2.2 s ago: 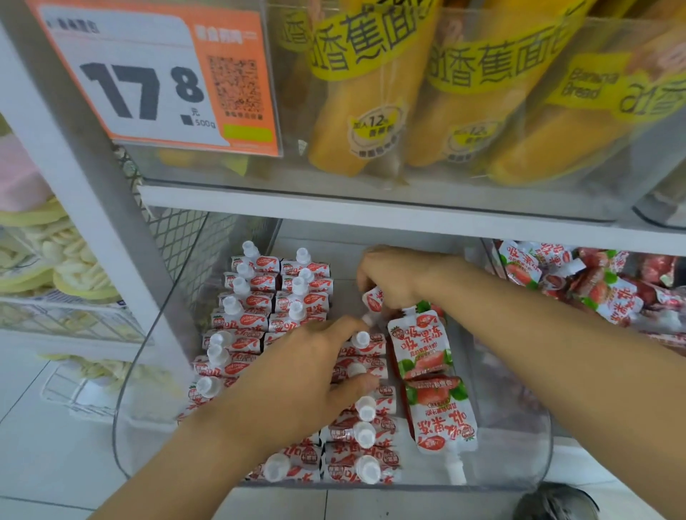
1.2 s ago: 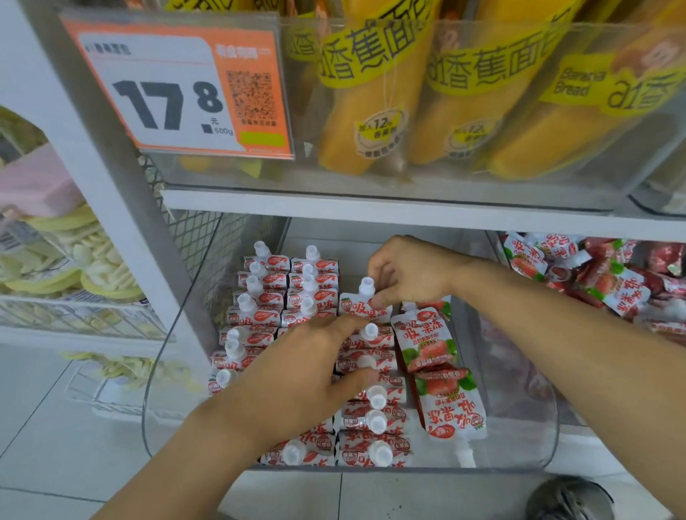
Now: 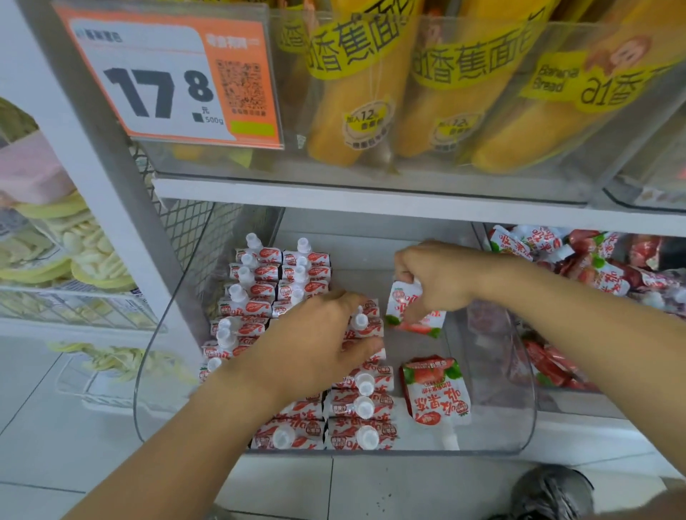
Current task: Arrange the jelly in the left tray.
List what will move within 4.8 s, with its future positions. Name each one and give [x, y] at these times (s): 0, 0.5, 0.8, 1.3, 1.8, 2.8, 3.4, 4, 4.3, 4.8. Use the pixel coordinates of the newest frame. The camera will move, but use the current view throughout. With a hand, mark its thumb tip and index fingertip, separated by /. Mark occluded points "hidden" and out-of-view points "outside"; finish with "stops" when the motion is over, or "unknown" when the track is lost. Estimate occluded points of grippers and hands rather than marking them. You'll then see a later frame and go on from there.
red and white jelly pouch: [414, 308] [362, 278] [355, 285] [367, 288] stops
red and white jelly pouch: [420, 292] [420, 292] [420, 292] [420, 292] [411, 306] [357, 273] [364, 270] stops
red and white jelly pouch: [435, 391] [435, 391] [435, 391] [435, 391] [435, 391] [435, 391] [435, 391] [429, 375] [409, 257] [356, 250]
left hand: [386, 335]/[378, 293] [374, 351]/[369, 282] [373, 348]/[366, 286] [387, 319]/[378, 268] [384, 321]/[382, 281] [371, 329]/[363, 274] [384, 288]/[366, 232] [379, 284]/[367, 276] [371, 289]/[367, 257] [364, 293]/[364, 261]
right hand: [405, 321]/[419, 287] [363, 272]/[362, 268] [366, 290]/[347, 280] [405, 295]/[360, 295] [403, 305]/[401, 259] [365, 278]/[362, 269] [395, 319]/[390, 284] [435, 395]/[417, 355] [435, 257]/[415, 235] [371, 250]/[376, 240]

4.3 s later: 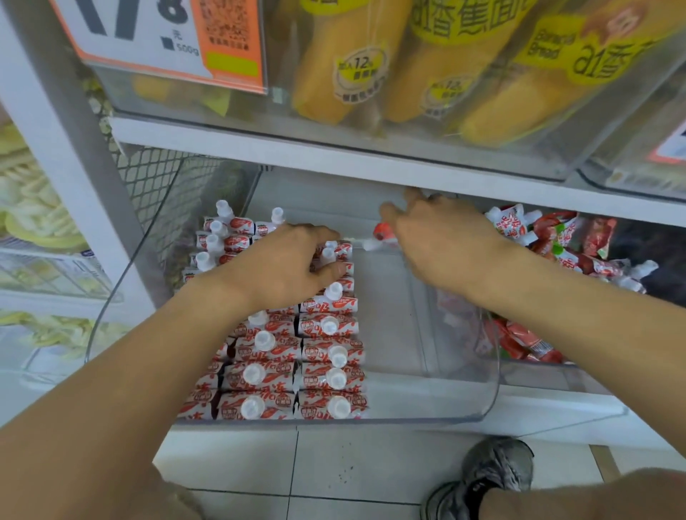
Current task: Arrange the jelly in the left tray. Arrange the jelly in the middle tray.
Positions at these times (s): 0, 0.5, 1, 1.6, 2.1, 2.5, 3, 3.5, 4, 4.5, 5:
red and white jelly pouch: [386, 234] [332, 226] [329, 230] [328, 230] [333, 220] stops
clear plastic tray: [309, 300] [309, 300] [309, 300] [309, 300] [309, 300] [322, 306] [317, 289] [313, 277] stops
clear plastic tray: [584, 295] [584, 295] [584, 295] [584, 295] [584, 295] [584, 295] [584, 295] [584, 295] [572, 300] [603, 304] [613, 326]
left hand: [348, 263]/[344, 232] [340, 266]/[341, 235] [345, 277]/[337, 242] [350, 289]/[336, 239] [347, 295]/[333, 237] [354, 440]/[337, 377] [297, 404]/[314, 365] [507, 358]/[489, 336] [489, 370]/[515, 353] [516, 354]/[543, 346] [566, 420]/[543, 403]
right hand: [412, 234]/[394, 211] [347, 226]/[353, 216] [350, 228]/[351, 228] [356, 220]/[342, 224] [340, 246]/[339, 211] [339, 456]/[363, 420] [333, 413]/[352, 391] [523, 344]/[530, 348] [562, 376]/[563, 350] [604, 356]/[597, 351] [591, 443]/[593, 432]

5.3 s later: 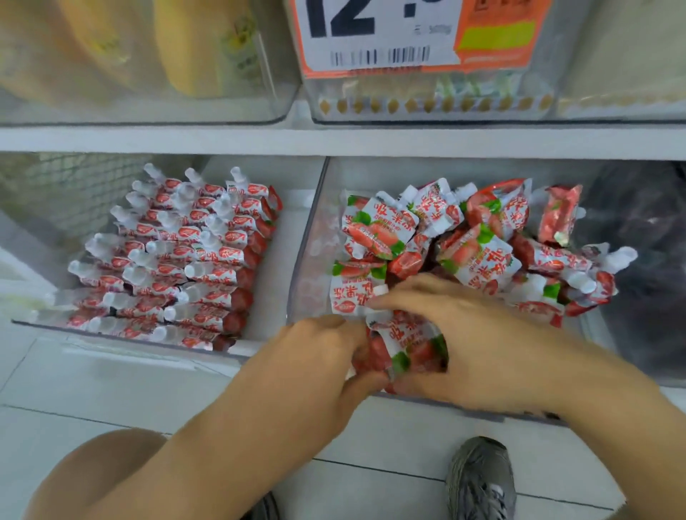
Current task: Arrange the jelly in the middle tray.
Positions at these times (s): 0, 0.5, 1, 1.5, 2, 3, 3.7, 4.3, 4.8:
red and white jelly pouch: [402, 343] [401, 318] [384, 382] [380, 370] [369, 372] stops
red and white jelly pouch: hidden hidden [368, 308] [379, 296] [359, 330] [369, 352] stops
red and white jelly pouch: [357, 287] [357, 287] [357, 287] [357, 287] [357, 287] [357, 287] [356, 292] [382, 309] [384, 302]
left hand: [398, 374]/[372, 359] [421, 345]/[408, 283] [378, 402]/[384, 372] [368, 390]/[373, 371] [394, 387]/[362, 387] [401, 399]/[389, 347] [401, 414]/[392, 334] [395, 419]/[382, 366] [387, 407]/[380, 360]
right hand: [385, 392]/[360, 300] [386, 359]/[397, 294] [329, 310]/[351, 313] [382, 308]/[366, 273] [369, 334]/[357, 324] [338, 314]/[350, 256] [363, 263]/[356, 259] [418, 310]/[362, 295] [389, 306]/[373, 283]

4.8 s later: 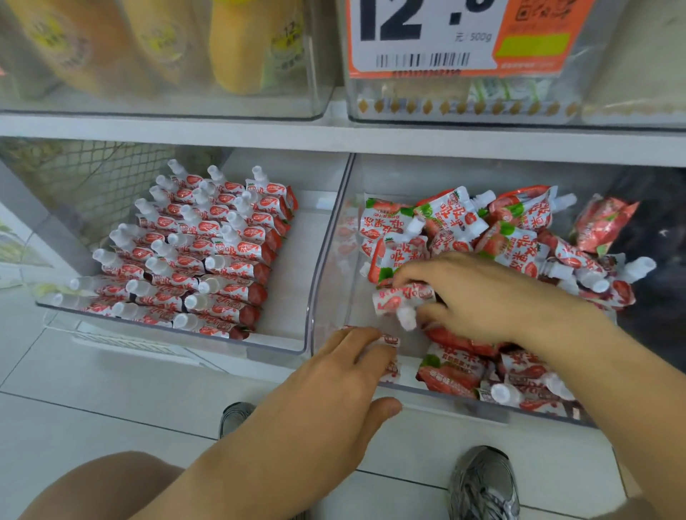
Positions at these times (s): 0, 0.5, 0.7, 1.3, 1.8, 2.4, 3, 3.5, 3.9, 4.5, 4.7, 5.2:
red and white jelly pouch: [403, 298] [383, 306] [389, 319] [372, 321] stops
red and white jelly pouch: hidden [392, 258] [392, 258] [389, 272] [378, 297] stops
red and white jelly pouch: hidden [390, 220] [390, 220] [390, 220] [390, 220] [385, 219] [393, 199] [398, 214] [394, 216] [387, 221] stops
red and white jelly pouch: hidden hidden hidden hidden [387, 240] [387, 240] [387, 240] [377, 226] [386, 212] [258, 225] [267, 236] [278, 230]
red and white jelly pouch: hidden hidden hidden hidden hidden [429, 269] [429, 269] [429, 269] [429, 269] [429, 269] [423, 262] [377, 275]
left hand: [403, 400]/[395, 356] [392, 362]/[377, 305] [429, 410]/[420, 272] [442, 389]/[428, 296] [432, 386]/[403, 273] [437, 395]/[413, 277] [435, 386]/[407, 275] [437, 385]/[407, 272] [420, 300]/[401, 241] [304, 223]/[292, 228] [317, 240]/[311, 232] [322, 234]/[313, 222]
right hand: [404, 305]/[388, 282] [380, 309]/[378, 296] [398, 319]/[366, 315] [387, 275]/[398, 253] [396, 299]/[369, 301] [389, 272]/[374, 207] [386, 224]/[379, 188] [379, 252]/[375, 191] [396, 223]/[393, 186] [418, 267]/[438, 218] [419, 292]/[445, 239] [377, 281]/[374, 264]

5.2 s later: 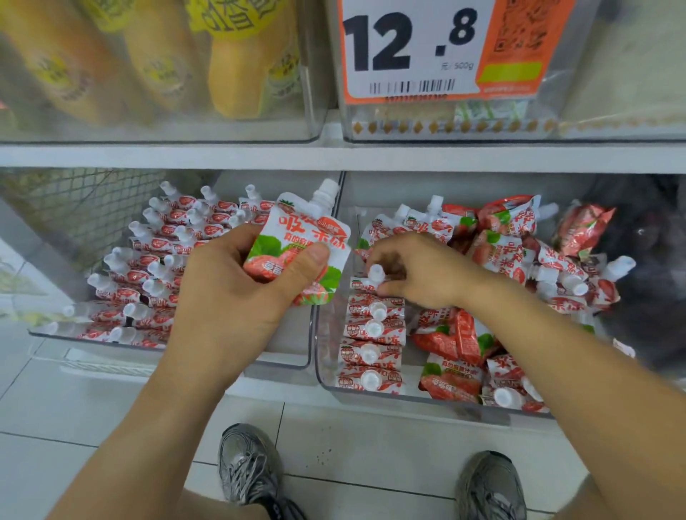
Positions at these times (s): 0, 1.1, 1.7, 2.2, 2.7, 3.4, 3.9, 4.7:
red and white jelly pouch: [299, 250] [380, 231] [380, 256] [375, 266] [377, 272] stops
red and white jelly pouch: [429, 227] [429, 227] [429, 227] [429, 227] hidden hidden [421, 241] [396, 226]
left hand: [324, 249]/[313, 238] [405, 246]/[384, 215] [335, 263]/[342, 218] [337, 263]/[338, 212] [334, 264]/[345, 214] [337, 266]/[337, 209] stops
right hand: [375, 292]/[371, 275] [387, 281]/[370, 231] [375, 270]/[380, 255] [386, 264]/[369, 248] [381, 244]/[394, 205] [394, 236]/[380, 231] [421, 237]/[427, 214] [385, 231]/[383, 213]

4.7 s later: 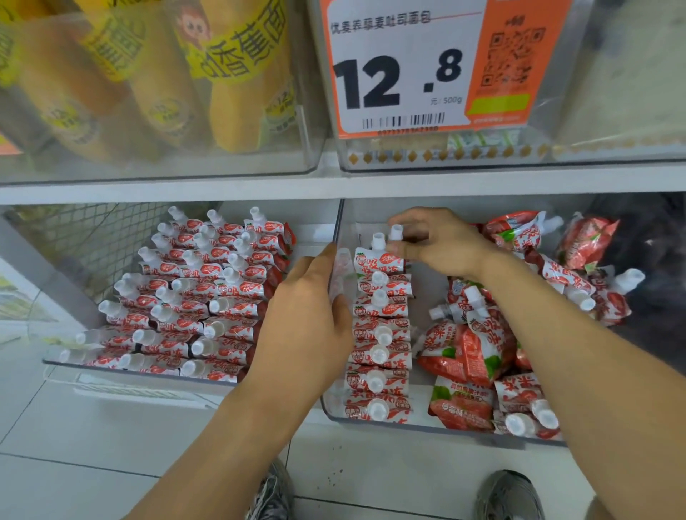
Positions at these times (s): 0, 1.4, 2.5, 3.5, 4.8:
red and white jelly pouch: [507, 267] [507, 267] [472, 301] [400, 224] [378, 236]
left hand: [342, 288]/[341, 231] [422, 281]/[402, 237] [418, 283]/[396, 238] [427, 284]/[395, 280] [431, 363]/[404, 314]
right hand: [388, 249]/[386, 230] [459, 396]/[436, 319] [457, 261]/[481, 267] [407, 233]/[408, 226] [390, 302]/[390, 300]

